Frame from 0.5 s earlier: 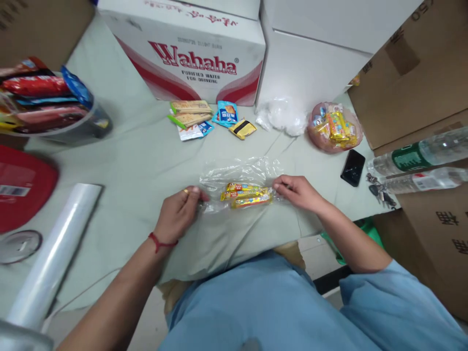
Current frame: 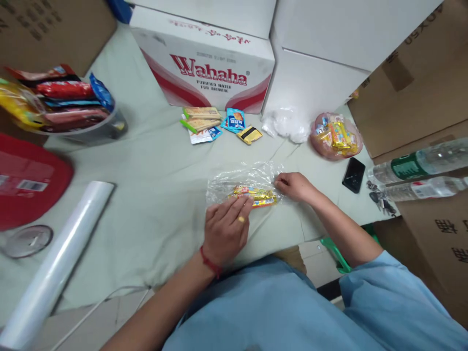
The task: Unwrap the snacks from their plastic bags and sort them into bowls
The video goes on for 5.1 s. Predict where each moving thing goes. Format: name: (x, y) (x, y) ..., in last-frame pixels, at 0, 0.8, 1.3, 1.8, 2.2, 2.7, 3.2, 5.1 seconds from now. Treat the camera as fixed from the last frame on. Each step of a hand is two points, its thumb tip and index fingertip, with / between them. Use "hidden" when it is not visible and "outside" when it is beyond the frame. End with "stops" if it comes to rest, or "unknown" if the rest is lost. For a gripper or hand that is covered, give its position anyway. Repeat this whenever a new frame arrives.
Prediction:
yellow snack packets: (254, 196) (247, 198) (247, 198) (250, 195) (254, 198) (244, 193) (243, 199) hidden
clear plastic wrap sheet: (245, 185) (247, 196) (248, 198) (258, 195) (261, 199) (245, 193) (243, 198) hidden
left hand: (242, 216)/(256, 203) (244, 209)/(252, 204) (220, 190)/(211, 187) (252, 205)/(250, 192) (254, 215)/(250, 193) (252, 213)/(253, 195) (240, 227)/(248, 203) (221, 232)/(223, 225)
right hand: (276, 182)/(278, 188) (257, 204)/(246, 204) (255, 211)/(246, 210) (257, 215)/(250, 217) (277, 200)/(281, 193) (253, 190)/(254, 195) (249, 208)/(245, 201) unknown

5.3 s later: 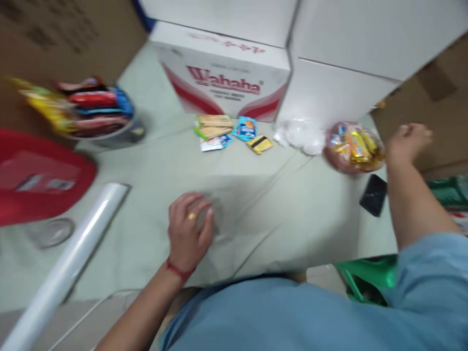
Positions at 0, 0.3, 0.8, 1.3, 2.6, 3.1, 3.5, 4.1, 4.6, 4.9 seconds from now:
clear plastic bowl: (108, 135) (117, 129) (154, 170) (253, 142) (157, 171) stops
bunch of assorted snack packets: (84, 107) (79, 105) (138, 151) (249, 129) (233, 131) stops
crumpled clear plastic wrap sheet: hidden hidden hidden hidden hidden (303, 126) (287, 150) (250, 205) (240, 199) (234, 187)
crumpled plastic wrap wad: hidden hidden hidden hidden hidden (303, 126) (288, 149) (254, 200) (338, 153) (302, 129)
left hand: (209, 212)/(210, 206) (140, 140)/(106, 132) (162, 184)/(166, 182) (235, 145)/(232, 150) (164, 209)/(157, 193) (217, 241)/(224, 238) (216, 240)/(223, 236) (262, 212)/(253, 207) (237, 206)/(235, 204) (230, 197)/(237, 194)

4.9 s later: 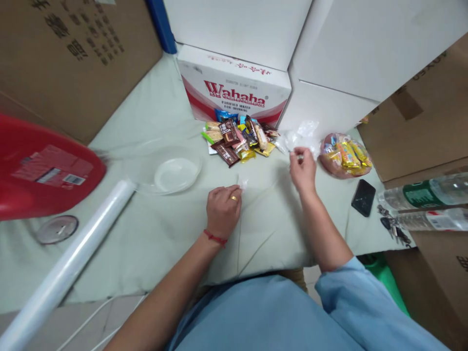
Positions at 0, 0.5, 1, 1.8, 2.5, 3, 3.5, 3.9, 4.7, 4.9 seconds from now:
crumpled clear plastic wrap sheet: (242, 185) (246, 188) (248, 182) (235, 182) (251, 189) (243, 188) (243, 189) (246, 196) (260, 194) (261, 196)
left hand: (239, 194)/(244, 192) (244, 190)/(244, 188) (239, 187)/(237, 191) (220, 177)/(214, 182) (239, 187)/(231, 186) (223, 178)/(217, 184) (224, 178)/(230, 183) (234, 184)/(242, 186) (224, 177)/(233, 181) (227, 177)/(234, 182)
right hand: (290, 150)/(290, 151) (250, 187)/(250, 189) (264, 180)/(264, 179) (254, 191)/(253, 192) (257, 185)/(256, 186) (260, 179)/(263, 182) (264, 178)/(259, 180) (260, 180)/(260, 182) (306, 188)/(310, 191) (307, 184)/(312, 187)

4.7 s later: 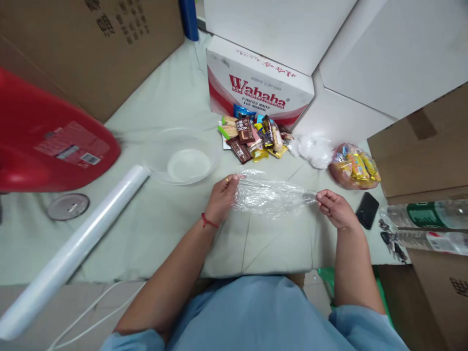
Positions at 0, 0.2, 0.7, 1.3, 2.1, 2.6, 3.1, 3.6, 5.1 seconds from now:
crumpled clear plastic wrap sheet: (271, 196) (271, 198) (267, 191) (270, 192) (272, 186) (271, 182) (274, 187) (260, 183) (253, 210)
left hand: (241, 175)/(245, 180) (243, 176)/(246, 181) (236, 172)/(243, 181) (249, 188)/(239, 176) (250, 187)/(243, 185) (253, 188)/(251, 189) (259, 197)/(254, 196) (243, 180)/(239, 183) (228, 196)/(225, 204)
right hand: (317, 195)/(318, 199) (317, 192)/(320, 194) (243, 213)/(241, 208) (251, 203)/(247, 205) (257, 200)/(252, 204) (268, 194)/(265, 196) (255, 194)/(255, 195) (273, 189)/(272, 192) (273, 209)/(272, 211)

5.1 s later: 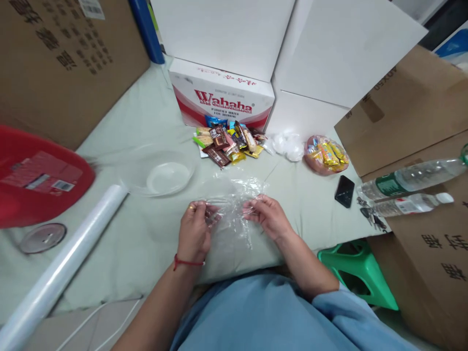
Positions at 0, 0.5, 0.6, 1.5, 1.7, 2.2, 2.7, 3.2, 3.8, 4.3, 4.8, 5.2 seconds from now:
crumpled clear plastic wrap sheet: (234, 207) (242, 221) (239, 219) (253, 210) (245, 211) (245, 211) (245, 211) (245, 211) (245, 211) (245, 211) (245, 211) (241, 192)
orange cracker packet: hidden hidden hidden hidden hidden hidden (260, 143) (250, 199) (243, 202) (240, 202) (244, 203) (244, 203)
left hand: (209, 198)/(208, 207) (211, 192)/(205, 197) (206, 193)/(197, 191) (227, 209)/(230, 200) (230, 201)/(233, 188) (228, 198)/(224, 184) (228, 198)/(226, 184) (229, 198)/(226, 183) (226, 197)/(226, 183) (226, 198)/(225, 183) (201, 246)/(214, 236) (206, 204)/(206, 206)
right hand: (250, 202)/(253, 205) (279, 192)/(284, 194) (277, 190)/(282, 191) (283, 198)/(278, 192) (265, 224)/(259, 208) (275, 173)/(272, 170) (267, 149)/(266, 148) (266, 201)/(255, 198) (246, 212)/(243, 195) (246, 209)/(239, 199) (274, 243)/(268, 232) (274, 203)/(269, 205)

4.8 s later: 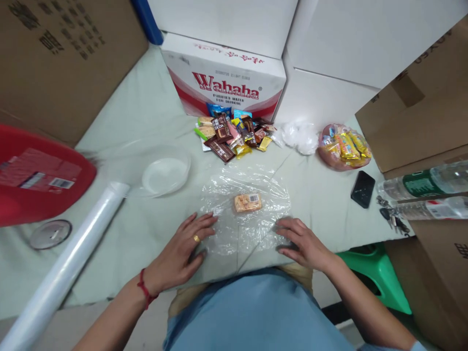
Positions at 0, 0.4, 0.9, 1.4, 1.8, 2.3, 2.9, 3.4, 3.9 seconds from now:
crumpled clear plastic wrap sheet: (246, 210) (244, 192) (238, 188) (242, 182) (244, 188) (241, 198) (267, 200) (262, 201) (237, 197)
orange cracker packet: (248, 202) (248, 202) (242, 199) (242, 204) (249, 201) (243, 198) (245, 201) (247, 198) (236, 197)
left hand: (203, 247)/(217, 236) (207, 203)/(208, 204) (207, 189)/(204, 185) (232, 206)/(245, 195) (234, 206)/(247, 199) (211, 200)/(221, 198) (248, 202)/(251, 201) (245, 217)/(256, 201) (244, 216)/(249, 211)
right hand: (279, 246)/(273, 234) (281, 203)/(276, 205) (250, 202)/(241, 197) (248, 203)/(238, 202) (252, 175)/(254, 162) (250, 211)/(234, 205) (247, 214)/(243, 211) (278, 205)/(281, 193) (244, 196)/(241, 198)

